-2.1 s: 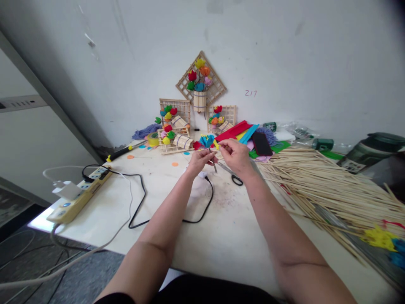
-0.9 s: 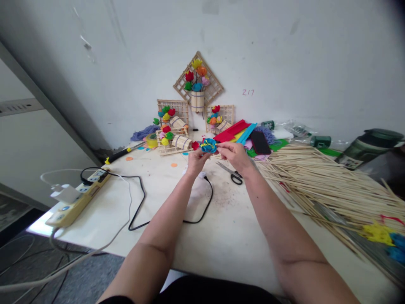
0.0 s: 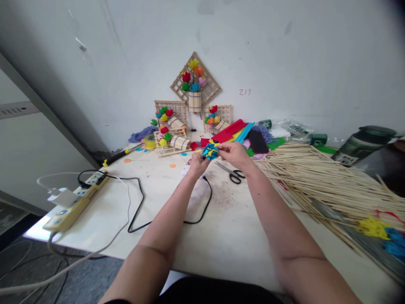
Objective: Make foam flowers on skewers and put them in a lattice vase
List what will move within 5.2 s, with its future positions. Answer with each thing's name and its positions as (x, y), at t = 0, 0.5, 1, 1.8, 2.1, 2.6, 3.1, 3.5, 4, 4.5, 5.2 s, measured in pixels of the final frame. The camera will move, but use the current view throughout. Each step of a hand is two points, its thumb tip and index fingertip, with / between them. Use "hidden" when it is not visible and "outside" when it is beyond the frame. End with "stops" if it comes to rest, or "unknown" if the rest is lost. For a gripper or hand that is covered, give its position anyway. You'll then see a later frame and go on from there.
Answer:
blue foam flower with yellow center on a stem: (210, 152) (212, 152) (210, 151) (210, 151) (211, 154) (215, 156) (214, 157) (215, 157) (217, 158) (216, 157) (217, 154)
right hand: (218, 152)/(213, 153) (220, 153)/(212, 153) (218, 152)/(212, 152) (228, 145)/(223, 144) (219, 149)/(217, 149) (222, 149)/(216, 151) stops

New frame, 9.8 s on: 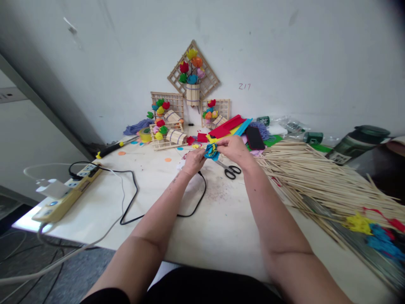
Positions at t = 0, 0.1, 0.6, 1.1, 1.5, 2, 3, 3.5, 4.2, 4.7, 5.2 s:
blue foam flower with yellow center on a stem: (211, 152) (211, 152) (212, 152) (212, 151) (210, 151) (207, 149) (202, 144) (203, 144) (204, 147) (202, 144) (200, 138)

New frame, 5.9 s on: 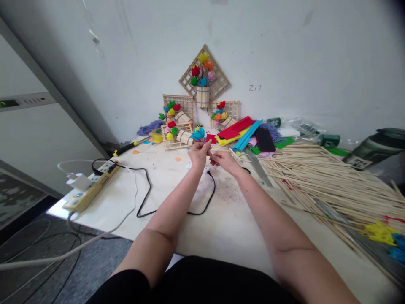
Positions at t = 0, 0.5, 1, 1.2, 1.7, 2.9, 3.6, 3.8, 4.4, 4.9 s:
blue foam flower with yellow center on a stem: (199, 134) (201, 130) (200, 134) (199, 135) (207, 131) (194, 140) (190, 141) (177, 137) (170, 141) (166, 151)
white hot glue gun with black cord: (205, 169) (205, 169) (205, 169) (205, 169) (205, 169) (205, 169) (205, 169) (205, 169) (195, 166) (224, 144)
left hand: (211, 140)/(208, 147) (212, 139)/(211, 143) (207, 136)/(206, 142) (206, 136)/(205, 143) (215, 141)/(213, 143) (218, 149)/(221, 148) (216, 148)/(217, 149) (206, 140)/(206, 142) (195, 131)/(200, 130) (190, 139)/(193, 136)
right hand: (209, 156)/(211, 161) (213, 155)/(213, 160) (213, 159)/(212, 162) (213, 159)/(213, 163) (214, 156)/(211, 160) (220, 149)/(220, 152) (220, 148)/(219, 150) (214, 150)/(213, 148) (203, 171)/(201, 164) (219, 152)/(222, 148)

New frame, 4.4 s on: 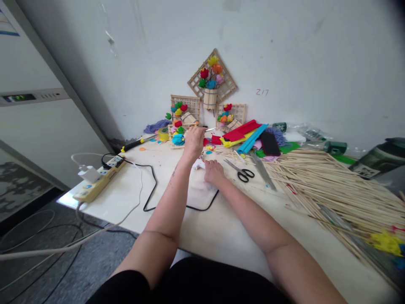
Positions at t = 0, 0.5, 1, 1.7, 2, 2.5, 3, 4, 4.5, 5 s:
blue foam flower with yellow center on a stem: (178, 139) (173, 148) (182, 161) (180, 164) stops
white hot glue gun with black cord: (201, 165) (231, 144) (231, 158) (225, 161) (223, 162) stops
left hand: (203, 131)/(207, 130) (197, 138)/(200, 135) (201, 152)/(205, 150) (199, 154)/(202, 154) (200, 155)/(203, 156) stops
right hand: (208, 171)/(206, 164) (224, 153)/(227, 149) (222, 164)/(222, 161) (218, 166)/(218, 169) (217, 166)/(219, 174) (215, 166)/(218, 174) (215, 166)/(219, 174) (214, 167)/(218, 174) stops

